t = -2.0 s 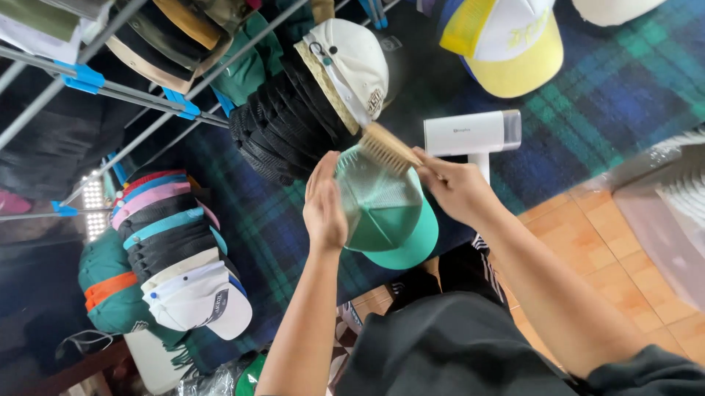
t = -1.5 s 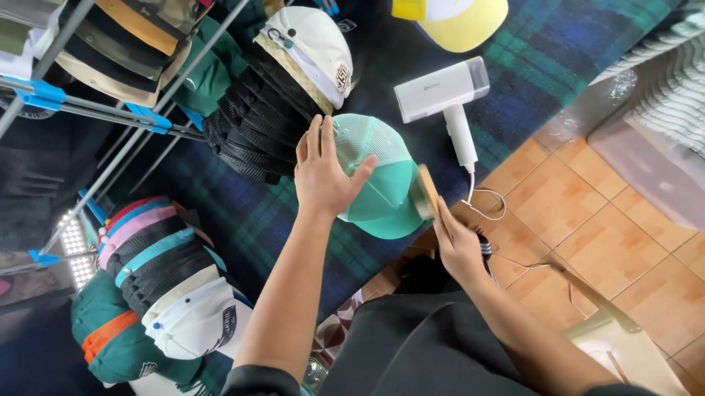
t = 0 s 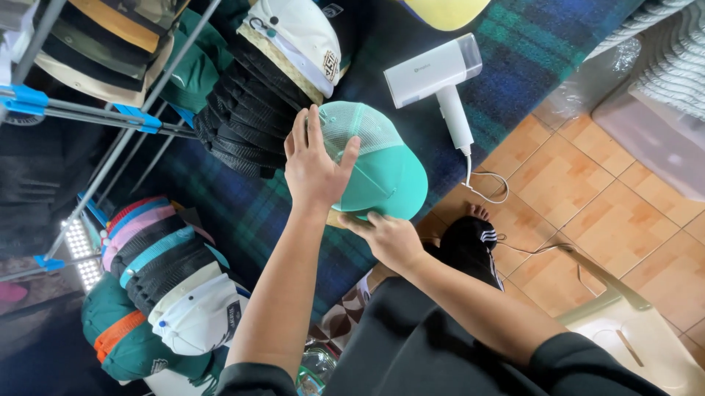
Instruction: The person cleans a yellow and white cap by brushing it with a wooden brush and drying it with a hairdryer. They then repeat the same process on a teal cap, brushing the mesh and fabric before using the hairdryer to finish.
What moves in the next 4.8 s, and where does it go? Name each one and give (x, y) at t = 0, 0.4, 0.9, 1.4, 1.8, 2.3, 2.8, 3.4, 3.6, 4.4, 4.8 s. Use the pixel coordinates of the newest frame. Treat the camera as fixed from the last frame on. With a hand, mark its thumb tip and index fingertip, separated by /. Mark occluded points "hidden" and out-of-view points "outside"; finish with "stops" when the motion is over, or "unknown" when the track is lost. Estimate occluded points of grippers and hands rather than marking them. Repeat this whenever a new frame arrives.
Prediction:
wooden brush: (350, 222) (439, 216) (383, 169) (419, 194) (407, 129) (355, 139) (431, 204) (429, 219) (378, 226) (387, 171) (378, 203)
left hand: (356, 142)/(312, 109) (353, 138)/(314, 108) (304, 135)/(316, 107) (344, 134)/(314, 107) (341, 136)/(314, 107) (320, 142)/(312, 109) (325, 143)/(313, 110) (326, 141)/(312, 112) (325, 142)/(313, 112) (313, 131)/(315, 109) (317, 126)/(316, 109)
right hand: (372, 224)/(346, 219) (445, 245)/(448, 218) (415, 189)/(396, 178) (421, 228)/(428, 201) (415, 157)/(417, 131) (391, 153)/(366, 139) (442, 232)/(444, 205) (443, 245)/(440, 226) (410, 234)/(391, 231) (412, 199)/(406, 193) (408, 223)/(391, 216)

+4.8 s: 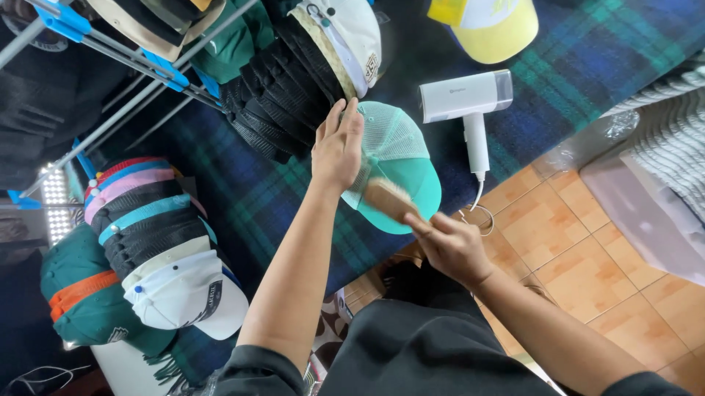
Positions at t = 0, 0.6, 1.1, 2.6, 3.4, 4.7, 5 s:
wooden brush: (397, 205) (404, 240) (415, 183) (391, 227) (388, 272) (432, 139) (384, 155)
left hand: (359, 116)/(355, 101) (367, 128)/(353, 102) (366, 125)/(353, 100) (364, 128)/(352, 102) (363, 127)/(352, 100) (344, 203)/(327, 186) (379, 221)/(366, 204)
right hand: (422, 230)/(407, 220) (431, 245)/(409, 244) (418, 215)/(426, 194) (422, 239)/(403, 236) (397, 301)/(379, 285) (456, 171)/(447, 146) (413, 178)/(414, 174)

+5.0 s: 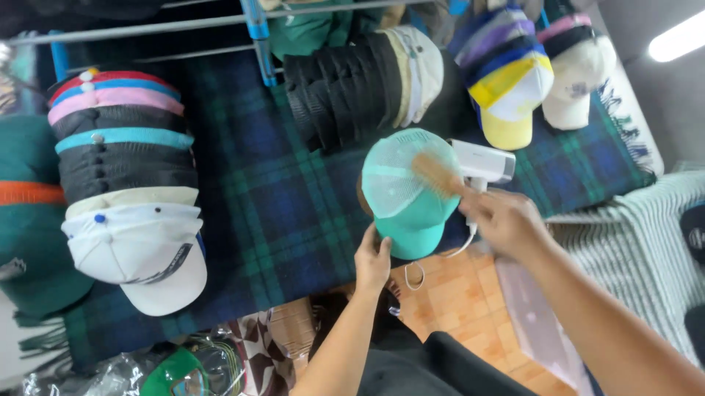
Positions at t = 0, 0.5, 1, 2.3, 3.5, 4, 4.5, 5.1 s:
wooden brush: (443, 179) (389, 219) (417, 120) (393, 223) (323, 229) stops
white hairdryer: (480, 166) (480, 166) (480, 166) (480, 166) (478, 162) (501, 118) (475, 108) (460, 114)
left hand: (387, 238)/(377, 219) (385, 237)/(380, 227) (390, 240)/(383, 230) (405, 233)/(393, 217) (326, 226)/(308, 232) (437, 190)/(379, 164) (453, 183)/(379, 164) (453, 184)/(377, 166)
right hand: (464, 206)/(463, 204) (424, 204)/(402, 215) (439, 128)/(429, 115) (408, 235)/(420, 261) (462, 202)/(480, 185) (519, 175)/(515, 130) (511, 141)/(497, 106) (496, 142)/(475, 113)

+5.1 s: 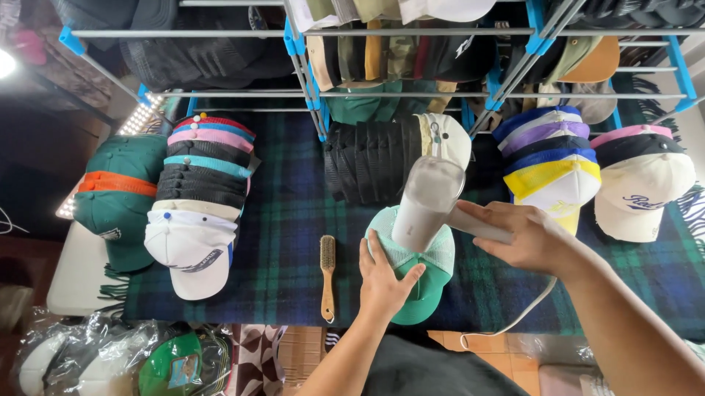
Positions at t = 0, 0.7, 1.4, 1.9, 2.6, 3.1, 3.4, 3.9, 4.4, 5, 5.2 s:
white hairdryer: (432, 206) (350, 187) (426, 191) (485, 189) (495, 220) (474, 212) (494, 211) (499, 248) (484, 209) (425, 180) (405, 192)
left hand: (426, 265)/(368, 230) (404, 272)/(364, 247) (403, 271)/(365, 242) (413, 268)/(363, 243) (410, 265)/(363, 246) (421, 254)/(370, 245) (425, 253)/(372, 245) (417, 261)/(379, 244) (414, 262)/(379, 241) (398, 287)/(365, 259) (394, 304)/(381, 282)
right hand: (475, 238)/(458, 206) (380, 201)/(355, 179) (466, 232)/(451, 191) (508, 234)/(517, 199) (522, 258)/(524, 232) (504, 260)/(504, 226) (514, 264)/(526, 225) (513, 293)/(523, 265) (511, 267)/(517, 225) (461, 230)/(446, 190) (442, 232)/(414, 197)

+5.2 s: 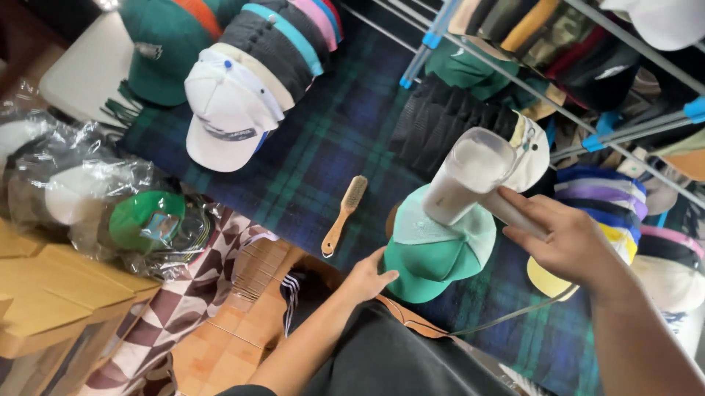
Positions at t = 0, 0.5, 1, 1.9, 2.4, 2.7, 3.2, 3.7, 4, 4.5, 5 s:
white hairdryer: (470, 177) (378, 166) (352, 219) (412, 162) (432, 150) (475, 195) (520, 199) (517, 211) (483, 198) (537, 244) (519, 276)
left hand: (397, 272)/(391, 246) (401, 274)/(395, 254) (398, 272)/(394, 255) (394, 273)/(392, 258) (394, 270)/(391, 256) (392, 260)/(388, 251) (458, 241)/(432, 195) (472, 256)/(432, 193) (468, 256)/(429, 192) (471, 258)/(432, 190) (483, 256)/(486, 214)
right hand: (508, 232)/(499, 185) (421, 189)/(396, 162) (396, 228)/(366, 215) (472, 189)/(438, 156) (484, 170)/(460, 137) (529, 244)/(508, 199) (541, 262)/(549, 221) (563, 257)/(552, 221) (530, 239)/(514, 208) (540, 301)/(547, 275) (504, 302)/(503, 301)

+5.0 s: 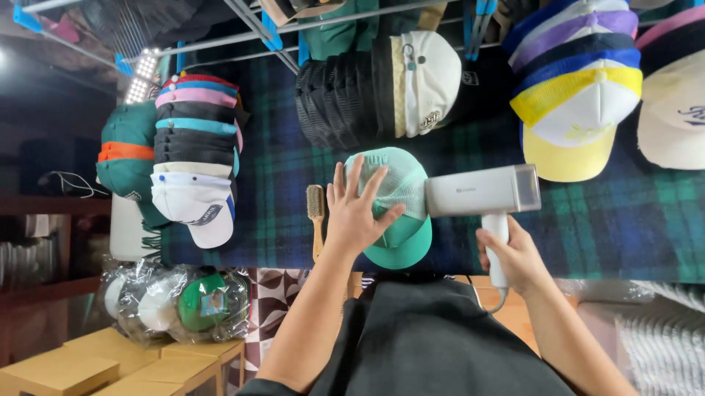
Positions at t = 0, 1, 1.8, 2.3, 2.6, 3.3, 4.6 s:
white hairdryer: (485, 195) (438, 251) (402, 258) (406, 247) (365, 277) (400, 290) (457, 265)
left hand: (403, 208)/(384, 169) (408, 182)/(423, 166) (408, 177)/(422, 165) (406, 175)/(420, 162) stops
right hand: (479, 230)/(484, 228) (421, 284)/(440, 297) (381, 290)/(405, 298) (391, 280)/(413, 284) (384, 305)/(381, 285) (389, 307)/(390, 312) (417, 288)/(421, 297)

